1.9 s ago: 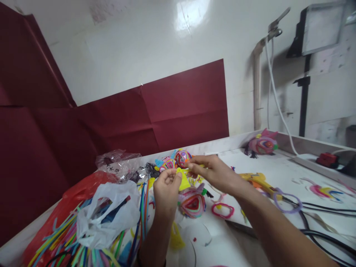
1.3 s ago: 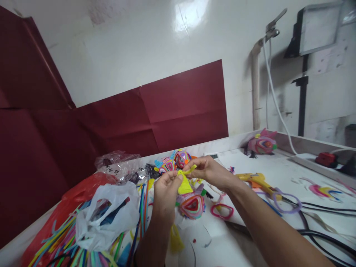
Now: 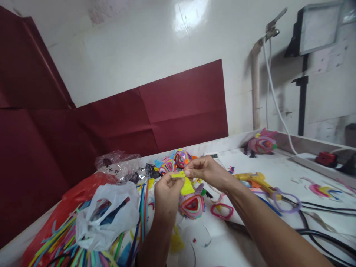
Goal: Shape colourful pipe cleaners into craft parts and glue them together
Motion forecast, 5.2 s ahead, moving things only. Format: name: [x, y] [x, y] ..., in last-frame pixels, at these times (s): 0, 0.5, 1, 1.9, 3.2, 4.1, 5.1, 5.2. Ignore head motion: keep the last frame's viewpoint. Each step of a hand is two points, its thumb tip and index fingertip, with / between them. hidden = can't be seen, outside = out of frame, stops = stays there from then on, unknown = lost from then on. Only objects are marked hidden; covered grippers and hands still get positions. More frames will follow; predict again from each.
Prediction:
solid yellow pipe-cleaner triangle: [186, 185] [184, 183] [181, 182] [181, 184] [179, 182] [187, 187] stops
left hand: [185, 177]/[182, 174] [180, 177]/[179, 180] [177, 172]/[176, 178] [177, 172]/[174, 179] [181, 175]/[178, 176] [194, 181]/[191, 182] [197, 184]/[190, 181] [198, 184]/[191, 181]
right hand: [183, 177]/[186, 176] [177, 173]/[182, 176] [179, 170]/[181, 176] [179, 179]/[180, 174] [177, 177]/[181, 172] [194, 174]/[187, 173] [197, 181]/[193, 180] [197, 180]/[194, 181]

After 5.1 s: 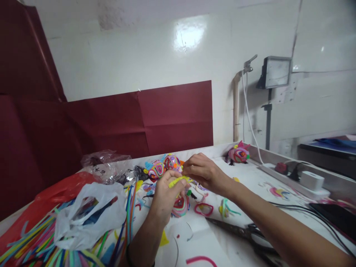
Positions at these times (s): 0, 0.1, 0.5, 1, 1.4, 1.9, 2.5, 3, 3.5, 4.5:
left hand: [186, 179]/[180, 178] [187, 180]/[181, 178] [187, 180]/[181, 178] [186, 179]/[180, 178] [185, 178]/[182, 178] [183, 178]/[181, 180] [183, 177]/[183, 173] [188, 176]/[184, 175] [183, 175]/[179, 174] [181, 174]/[175, 171]
right hand: [186, 177]/[183, 177] [186, 176]/[184, 177] [187, 178]/[186, 180] [190, 177]/[188, 181] [190, 178]/[191, 181] [188, 178]/[190, 182] [187, 182]/[188, 181] [269, 188]/[270, 190] [340, 197]/[347, 200] unknown

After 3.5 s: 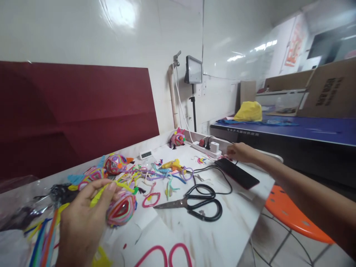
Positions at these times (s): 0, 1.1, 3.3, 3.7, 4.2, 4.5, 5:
solid yellow pipe-cleaner triangle: [100, 195] [102, 194] [105, 201] [108, 202] [119, 204] [123, 205] [125, 206]
large black-handled scissors: [192, 203] [192, 203] [170, 203] [164, 203] [160, 204] [158, 204] [156, 203]
left hand: [114, 183]/[111, 183] [109, 185]/[103, 182] [101, 185]/[101, 188] [103, 187]/[104, 189] [114, 188]/[117, 187] [119, 188]/[121, 190] [121, 188]/[125, 188]

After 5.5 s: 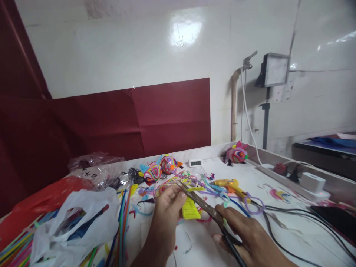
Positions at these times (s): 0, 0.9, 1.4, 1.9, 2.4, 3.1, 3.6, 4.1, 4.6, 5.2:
solid yellow pipe-cleaner triangle: [190, 208] [196, 206] [190, 194] [184, 186] [176, 199] [187, 222] [187, 229] [184, 224] [182, 223] [181, 223]
large black-handled scissors: [220, 220] [234, 212] [250, 235] [258, 247] [252, 252] stops
left hand: [189, 191]/[189, 189] [196, 190]/[191, 194] [194, 194]/[186, 186] [188, 194]/[181, 183] [179, 206]/[172, 203] [186, 228]/[185, 233] [183, 233]/[185, 243] [181, 232]/[183, 241] [179, 231]/[180, 242] [180, 230]/[179, 243]
right hand: [216, 231]/[211, 209] [227, 221]/[222, 207] [260, 249]/[243, 226] [267, 253]/[250, 228] [249, 242]/[236, 236] [186, 211]/[191, 219] [184, 216]/[190, 225] [185, 230]/[195, 239] [186, 232]/[197, 244] [185, 233]/[195, 244]

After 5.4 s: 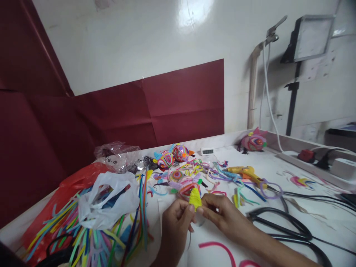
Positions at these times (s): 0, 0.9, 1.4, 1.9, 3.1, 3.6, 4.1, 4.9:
solid yellow pipe-cleaner triangle: [195, 198] [195, 203] [193, 209] [193, 218] [192, 213] [191, 206] [191, 200] [199, 202]
right hand: [198, 207]/[208, 217] [197, 211]/[205, 223] [196, 217]/[207, 225] [197, 223]/[206, 230] [198, 218]/[205, 220] [199, 213]/[203, 216] [197, 207]/[201, 209] [201, 200]/[205, 208]

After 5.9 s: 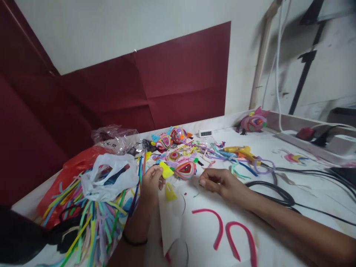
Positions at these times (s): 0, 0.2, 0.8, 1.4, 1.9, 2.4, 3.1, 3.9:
solid yellow pipe-cleaner triangle: [166, 171] [162, 170] [162, 177] [165, 181] [165, 181] hidden hidden hidden
yellow pipe-cleaner triangle with hole: [170, 193] [170, 193] [170, 193] [170, 193] [170, 194] [187, 182] [192, 139] [188, 136]
left hand: [163, 168]/[163, 171] [160, 169]/[160, 171] [161, 175]/[158, 173] [170, 190]/[166, 192] [170, 197]/[167, 200] [190, 188]/[186, 189] [193, 145]/[188, 146] [191, 139]/[185, 144]
right hand: [200, 180]/[203, 187] [212, 193]/[214, 200] [214, 200]/[212, 207] [215, 202]/[214, 210] [216, 202]/[214, 211] [206, 193]/[207, 195] [193, 150]/[199, 151] [191, 140]/[196, 145]

